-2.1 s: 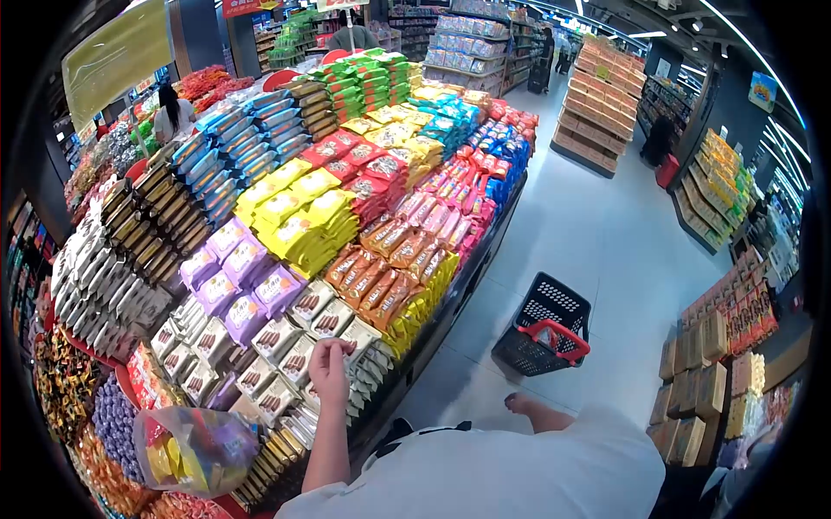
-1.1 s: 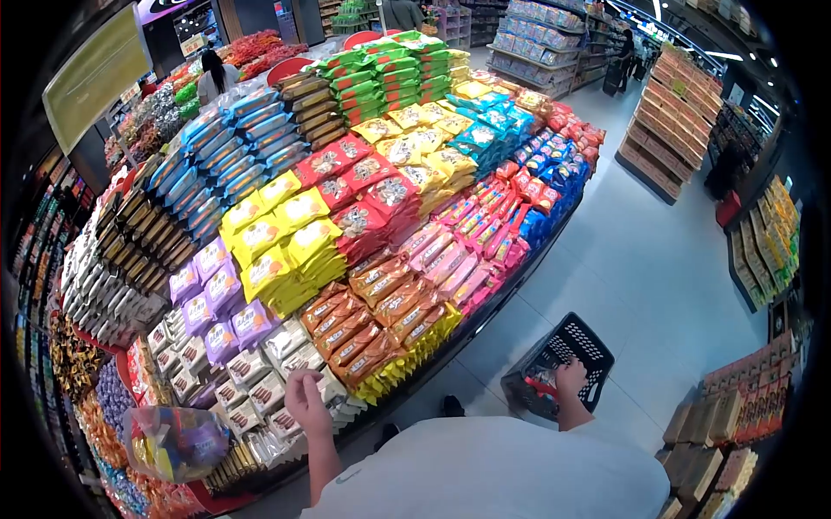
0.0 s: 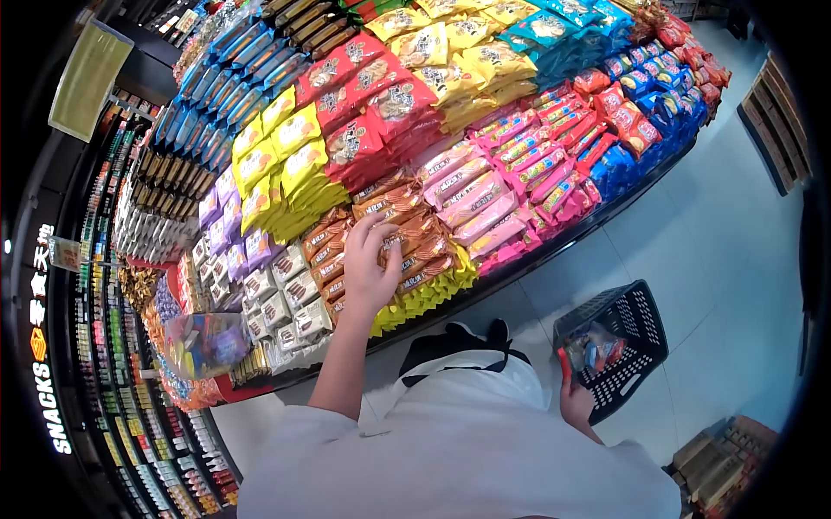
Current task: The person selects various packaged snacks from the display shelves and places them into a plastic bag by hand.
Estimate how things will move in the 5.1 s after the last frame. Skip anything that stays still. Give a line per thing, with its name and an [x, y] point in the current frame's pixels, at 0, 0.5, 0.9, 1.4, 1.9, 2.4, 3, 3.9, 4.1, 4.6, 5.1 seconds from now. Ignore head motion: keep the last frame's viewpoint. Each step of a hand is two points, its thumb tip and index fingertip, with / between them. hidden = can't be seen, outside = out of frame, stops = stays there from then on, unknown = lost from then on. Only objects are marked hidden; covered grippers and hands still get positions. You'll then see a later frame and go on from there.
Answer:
black shopping basket with red handle: [610, 348] [610, 348] [609, 347] [612, 345] [620, 327] stops
left hand: [396, 244]/[393, 229] [414, 260]/[409, 234] [433, 236]/[404, 195] [442, 238]/[409, 200] [439, 241]/[402, 201] [459, 326]/[460, 308] [460, 326]/[452, 327] [416, 317]/[412, 321] [414, 314]/[408, 319] [424, 341]/[417, 345] [413, 321]/[408, 326]
right hand: [567, 378]/[568, 393] [571, 380]/[573, 392] [571, 381]/[572, 394] [574, 380]/[578, 387] [541, 271]/[538, 262] [530, 265]/[522, 260] [525, 309]/[519, 304] [425, 324]/[420, 307] [419, 319]/[420, 305] [432, 335]/[439, 333] [418, 314]/[431, 308]

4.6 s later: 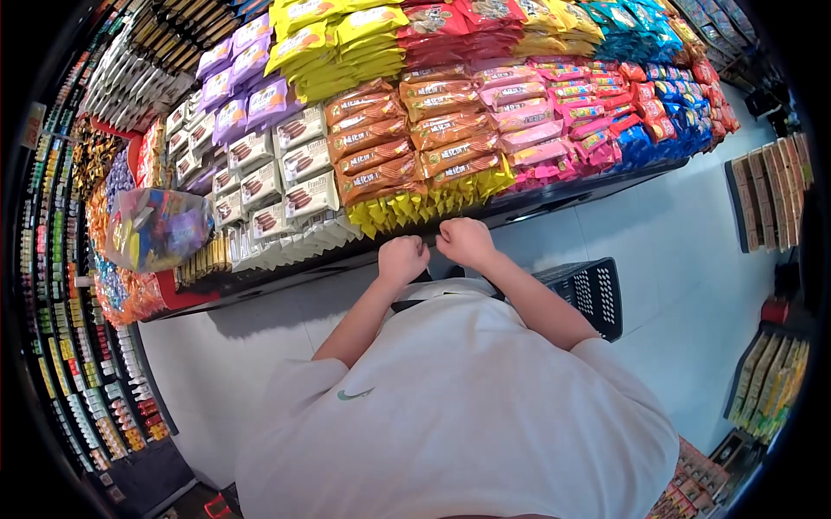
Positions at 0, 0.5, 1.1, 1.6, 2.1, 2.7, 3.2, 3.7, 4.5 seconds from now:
left hand: [427, 249]/[417, 254] [416, 226]/[408, 232] [410, 271]/[404, 276] [387, 288]/[384, 295] [376, 291]/[373, 298] [332, 296]/[324, 304] [293, 302]/[274, 314] [216, 364]/[212, 349] [203, 394]/[204, 381]
right hand: [442, 242]/[448, 241] [426, 218]/[439, 216] [419, 225]/[430, 222] [406, 250]/[411, 248] [386, 248]/[393, 247] [326, 316]/[334, 315] [259, 352]/[268, 363] [241, 363]/[249, 370] [216, 377]/[217, 378]

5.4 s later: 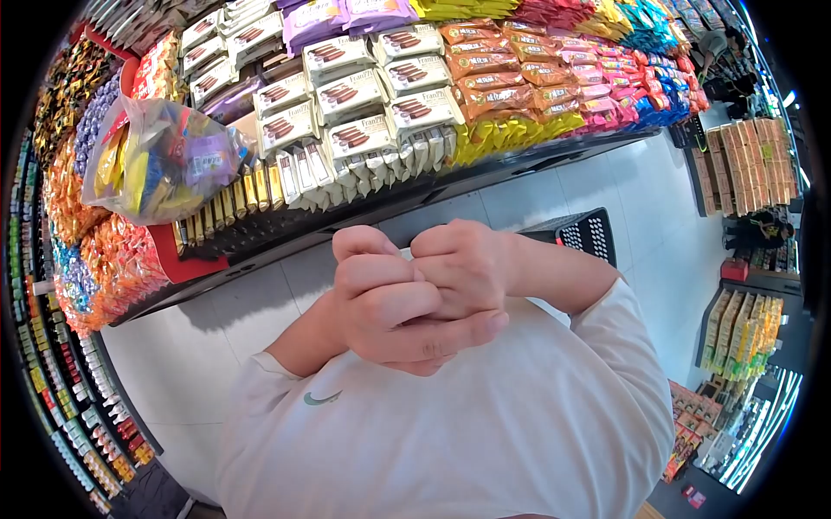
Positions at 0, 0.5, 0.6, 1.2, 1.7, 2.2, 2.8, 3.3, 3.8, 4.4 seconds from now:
left hand: [461, 332]/[490, 319] [484, 297]/[510, 285] [484, 292]/[511, 281] [469, 169]/[484, 116] [456, 143]/[467, 87] [518, 96]/[510, 47] [531, 97]/[520, 50] stops
right hand: [415, 319]/[410, 310] [439, 302]/[435, 289] [445, 286]/[453, 275] [485, 211]/[482, 158] [513, 128]/[525, 75] [570, 97]/[580, 65] [617, 100]/[625, 78] [612, 106]/[609, 73] [573, 107]/[564, 64] [569, 110]/[562, 71]

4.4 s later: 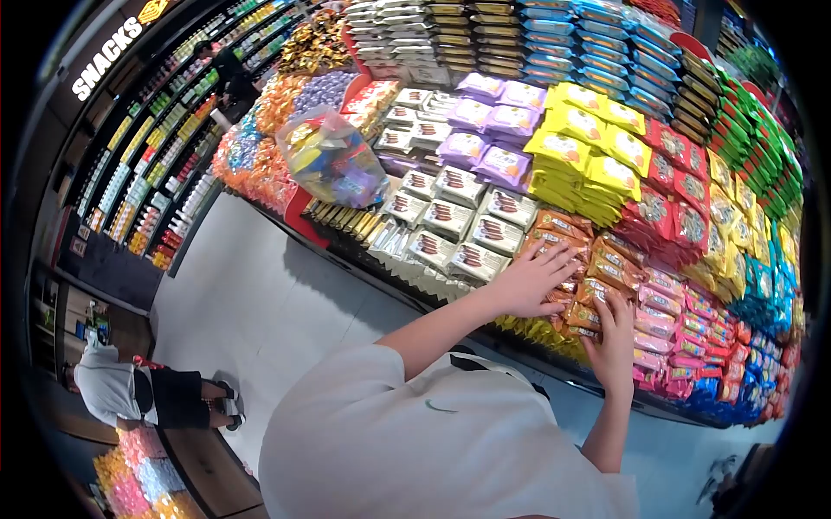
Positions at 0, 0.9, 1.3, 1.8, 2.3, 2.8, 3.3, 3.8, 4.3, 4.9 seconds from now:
left hand: [563, 307]/[577, 261] [564, 306]/[586, 263] [557, 304]/[576, 258] [414, 311]/[424, 292] [328, 367]/[327, 359] [338, 371]/[339, 364] [296, 309]/[297, 299] [256, 213]/[258, 204] [361, 219]/[372, 214] [441, 407]/[467, 411]
right hand: [588, 339]/[600, 299] [587, 358]/[592, 358] [704, 444]/[745, 400] unknown

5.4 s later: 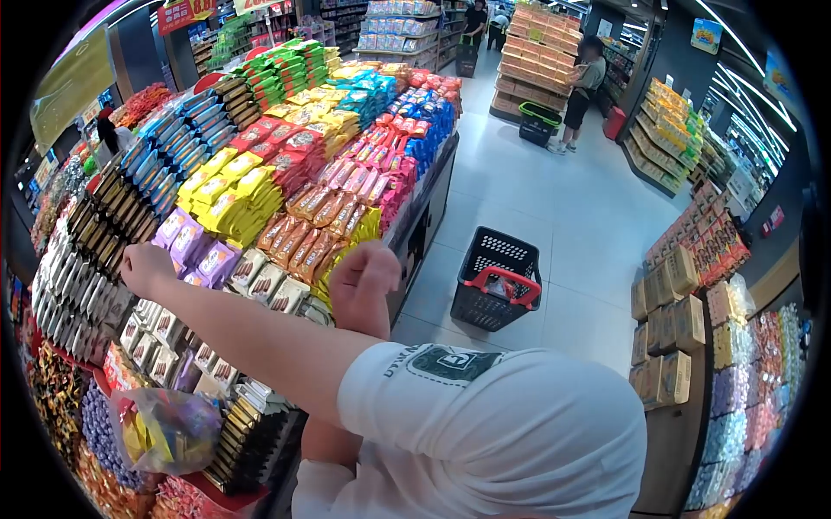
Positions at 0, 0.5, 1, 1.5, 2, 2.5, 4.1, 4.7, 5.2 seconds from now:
left hand: [383, 256]/[384, 278] [251, 362]/[282, 380] [247, 417]/[279, 420] unknown
right hand: [127, 266]/[130, 267] [118, 415]/[122, 415] unknown

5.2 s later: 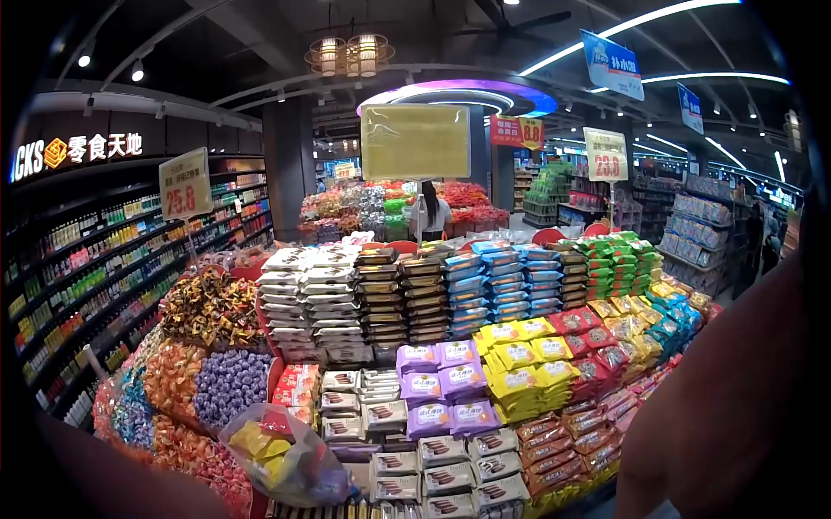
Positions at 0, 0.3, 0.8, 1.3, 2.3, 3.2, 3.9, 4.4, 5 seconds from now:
red snack packet: [274, 422] [274, 422] [274, 422] [274, 422] [264, 404] outside [662, 429] [610, 365] [634, 363]

